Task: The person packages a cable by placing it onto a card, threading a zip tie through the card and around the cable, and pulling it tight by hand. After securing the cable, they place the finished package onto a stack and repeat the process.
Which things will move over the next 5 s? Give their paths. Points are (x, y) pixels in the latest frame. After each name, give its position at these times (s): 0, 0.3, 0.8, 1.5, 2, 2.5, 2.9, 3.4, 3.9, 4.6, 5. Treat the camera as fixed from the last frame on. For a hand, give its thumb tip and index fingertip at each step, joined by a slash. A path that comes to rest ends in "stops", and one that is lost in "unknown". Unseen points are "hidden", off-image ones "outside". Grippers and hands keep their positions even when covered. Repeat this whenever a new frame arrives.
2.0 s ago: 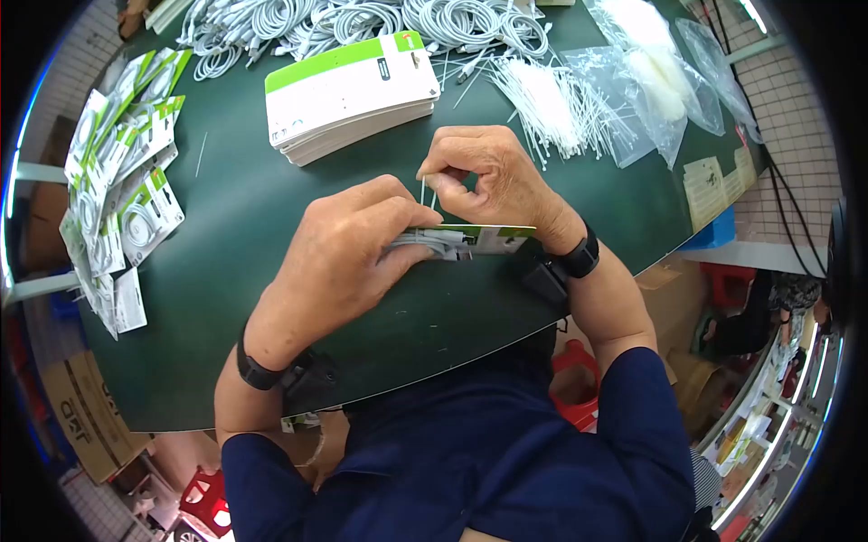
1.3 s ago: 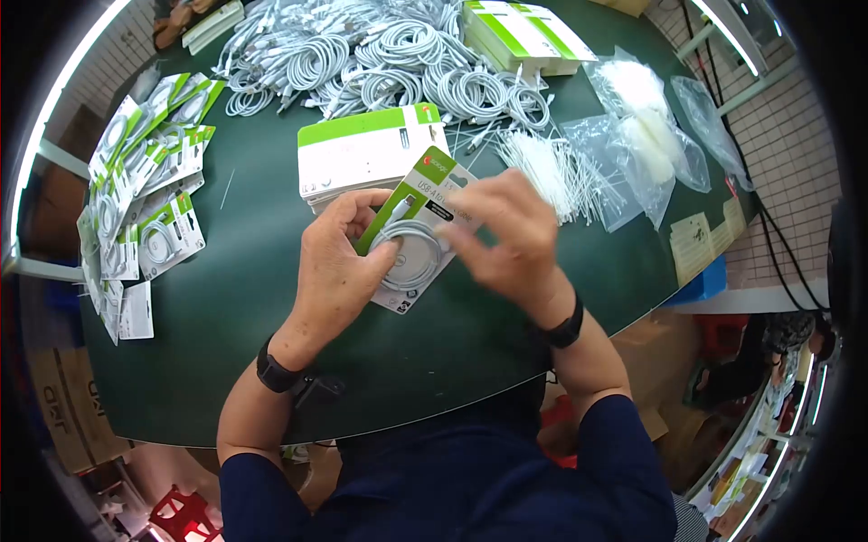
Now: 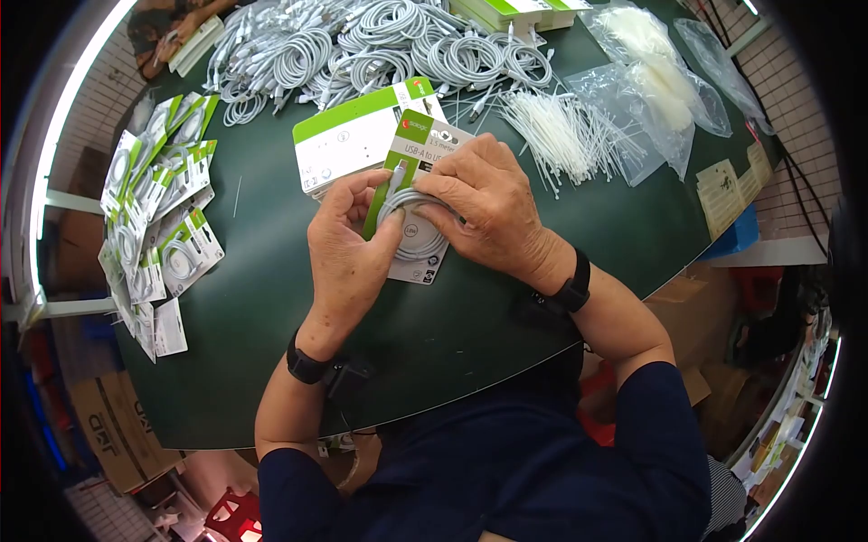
green and white packaging card: (418, 201) (426, 210) (416, 250) (435, 171) (431, 167) (425, 177) (424, 171) (414, 190) (393, 189) (427, 218) (414, 203)
coiled white cable: (414, 225) (423, 232) (427, 205) (434, 166) (428, 167) (424, 177) (424, 176) (419, 202) (398, 188) (445, 234) hidden
white zip tie: hidden hidden hidden hidden hidden hidden hidden hidden hidden (451, 166) (286, 150)
left hand: (399, 212)/(387, 179) (411, 218)/(402, 199) (403, 234)/(389, 223) (413, 161)/(396, 133) (406, 163)/(376, 126) (401, 170)/(384, 143) (398, 166)/(369, 133) (395, 201)/(395, 174) (376, 181)/(372, 160) (418, 236)/(413, 206) (425, 228)/(405, 200)
right hand: (432, 205)/(423, 182) (433, 206)/(432, 196) (430, 234)/(388, 189) (446, 176)/(456, 140) (436, 184)/(449, 144) (430, 194)/(448, 156) (432, 189)/(447, 151) (440, 205)/(439, 147) (534, 147)/(548, 132) (545, 125)/(547, 129) (548, 96)/(552, 89)

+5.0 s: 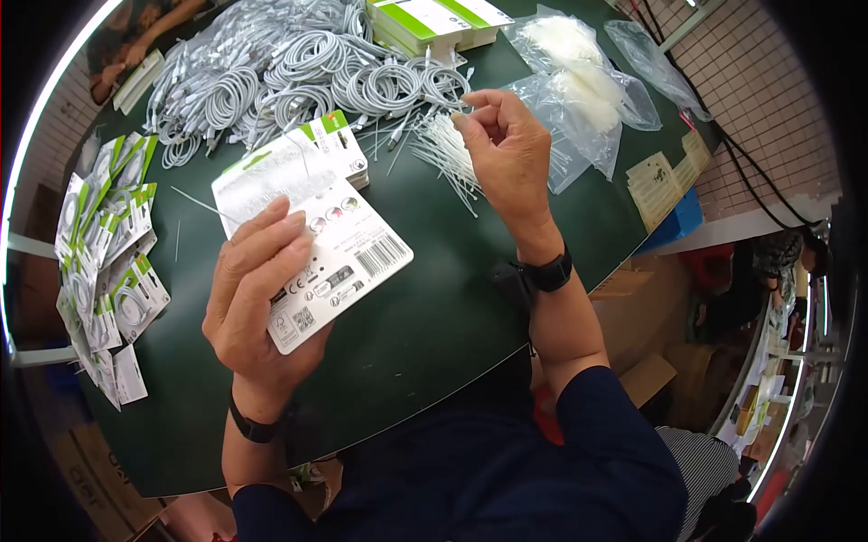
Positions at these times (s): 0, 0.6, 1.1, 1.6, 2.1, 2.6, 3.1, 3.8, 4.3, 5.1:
green and white packaging card: (319, 244) (303, 205) (292, 213) (292, 213) (302, 219) (369, 300) (364, 278) (338, 261) (326, 244) (331, 247)
coiled white cable: hidden hidden hidden hidden hidden hidden (372, 289) (343, 265) (337, 245) (341, 246)
white zip tie: (203, 206) hidden hidden hidden hidden (353, 233) hidden hidden hidden hidden
white zip tie: (471, 112) (397, 196) (399, 251) (380, 263) (371, 264) (407, 259) (347, 198) (345, 249) (339, 258) (330, 262)
left hand: (333, 265)/(309, 243) (328, 239)/(313, 229) (323, 244)/(296, 241) (329, 249)/(303, 246) (346, 260)/(322, 257) (374, 308)/(364, 302) (337, 256)/(343, 245) (312, 236)/(314, 205) (302, 235)/(304, 202) unknown
right hand: (456, 118)/(460, 111) (387, 186)/(378, 179) (371, 244)/(357, 235) (361, 264)/(349, 256) (363, 260)/(350, 254) (396, 288)/(390, 278) (400, 203)/(390, 184) (349, 247)/(344, 241) (353, 268)/(350, 269) (344, 305)/(356, 297)

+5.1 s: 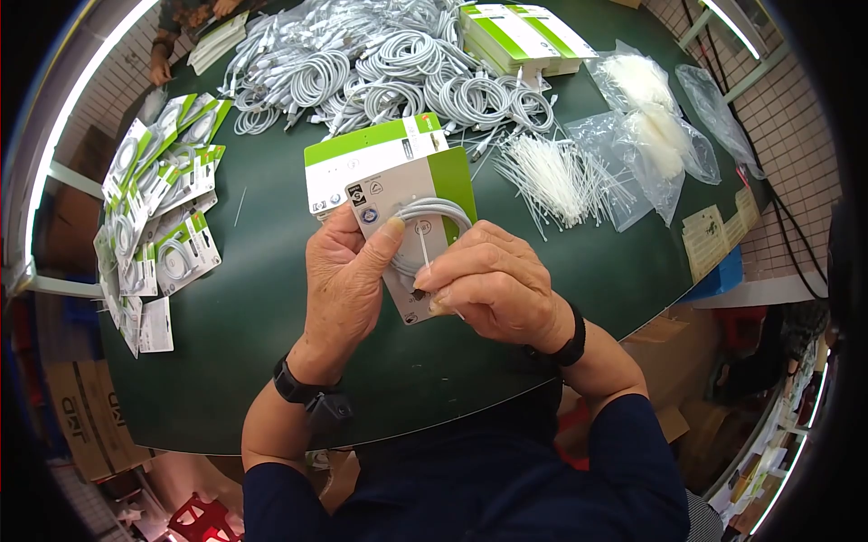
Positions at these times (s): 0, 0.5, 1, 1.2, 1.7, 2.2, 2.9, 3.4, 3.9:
green and white packaging card: (421, 243) (423, 245) (442, 265) stops
coiled white cable: (431, 244) (432, 245) (446, 261) (446, 263) (442, 258) (442, 258) (441, 259) (444, 261) (437, 264)
white zip tie: (426, 257) (443, 277) (463, 196) (459, 207) (450, 247) (448, 244) (446, 240) (448, 239) (443, 247)
right hand: (429, 301)/(448, 295) (437, 262)/(447, 268) (460, 215)/(465, 205) (461, 223)/(457, 213) (462, 255)/(454, 254) (460, 250)/(455, 246) (456, 245)/(456, 245) (455, 238)/(457, 235) (454, 240)/(451, 235)

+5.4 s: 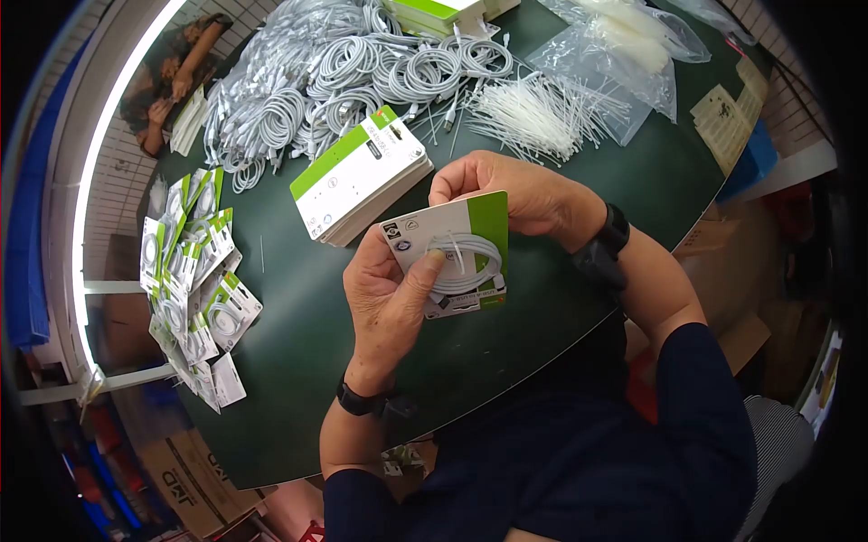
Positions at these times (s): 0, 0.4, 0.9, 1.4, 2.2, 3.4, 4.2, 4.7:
green and white packaging card: (452, 255) (446, 256) (446, 265) (441, 244) (435, 218) (163, 269) stops
coiled white cable: (462, 264) (460, 265) (452, 273) (439, 245) (428, 213) (163, 275) stops
white zip tie: (457, 253) (452, 258) (433, 209) (400, 233) hidden hidden hidden hidden
left hand: (437, 253)/(422, 224) (436, 254)/(421, 225) (441, 256)/(418, 230) (385, 226)/(375, 204) (376, 233)/(319, 194) (210, 271)/(209, 257) (463, 92)/(434, 87) (404, 28)/(398, 31)
right hand: (440, 215)/(441, 221) (437, 217)/(444, 223) (426, 191)/(441, 191) (434, 172)/(432, 167) (422, 210)/(408, 203) (424, 237)/(420, 231) (490, 107)/(486, 114) (458, 144)/(451, 151)

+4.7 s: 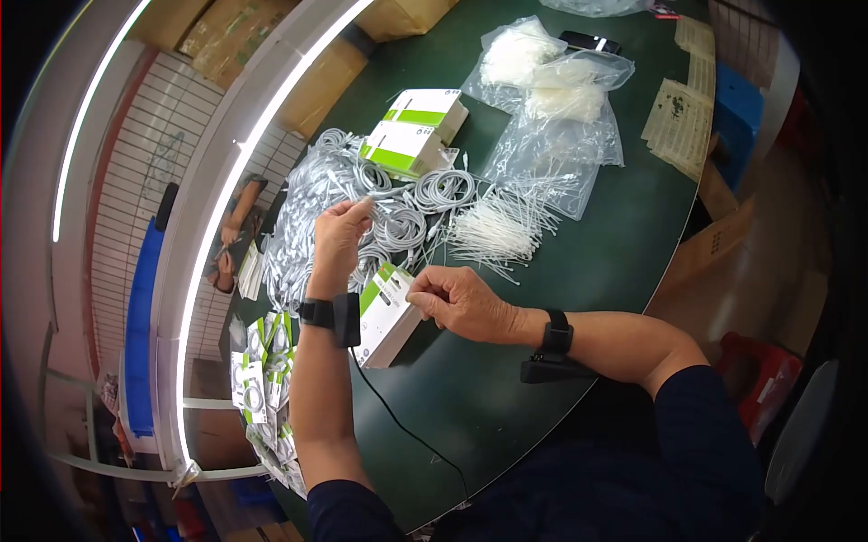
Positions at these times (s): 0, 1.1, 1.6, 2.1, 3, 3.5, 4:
coiled white cable: (384, 206) (396, 352) (415, 393) (426, 388) (393, 362) stops
left hand: (370, 205)/(368, 207) (356, 348)/(382, 336) (389, 377)/(408, 361) (424, 386)/(416, 368) (457, 379)/(390, 351) (434, 375)/(400, 358) (425, 384)/(414, 383)
right hand: (413, 299)/(414, 302) (404, 331)/(396, 351) (411, 378)/(425, 396) (426, 391)/(444, 401) (403, 356)/(414, 372) (407, 367)/(389, 332) (430, 368)/(387, 353)

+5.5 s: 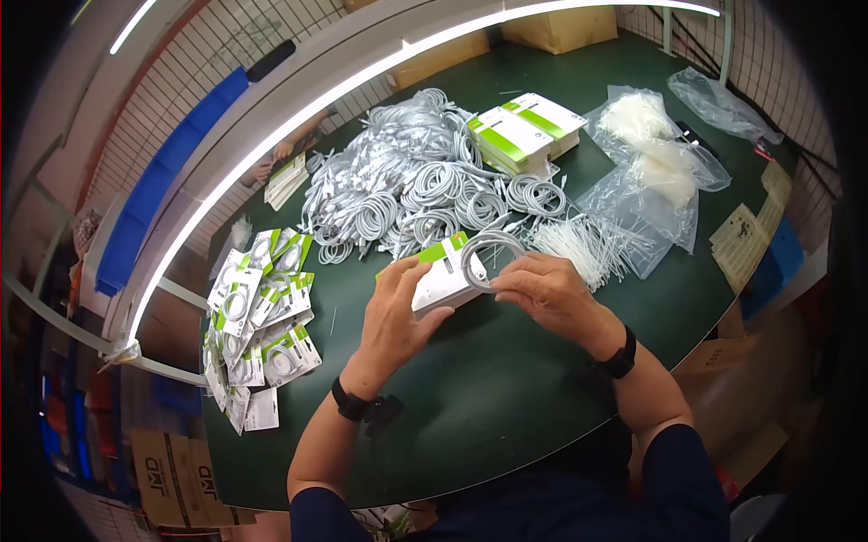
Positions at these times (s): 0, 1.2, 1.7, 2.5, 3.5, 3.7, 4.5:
coiled white cable: (494, 262) (501, 248) (449, 319) (431, 349) (437, 347) (439, 350) (448, 348)
green and white packaging card: (437, 272) (448, 306) (468, 357) (440, 368) (446, 355) (451, 361) (459, 358)
left hand: (447, 316)/(433, 275) (421, 327)/(417, 318) (458, 369)/(451, 362) (428, 387)/(438, 373) (435, 355)/(440, 345) (433, 355)/(436, 347) (433, 349)/(446, 350)
right hand: (501, 302)/(499, 289) (506, 286)/(504, 273) (458, 348)/(451, 338) (456, 378)/(442, 372) (457, 377)/(445, 367) (460, 380)/(445, 370) (469, 374)/(452, 368)

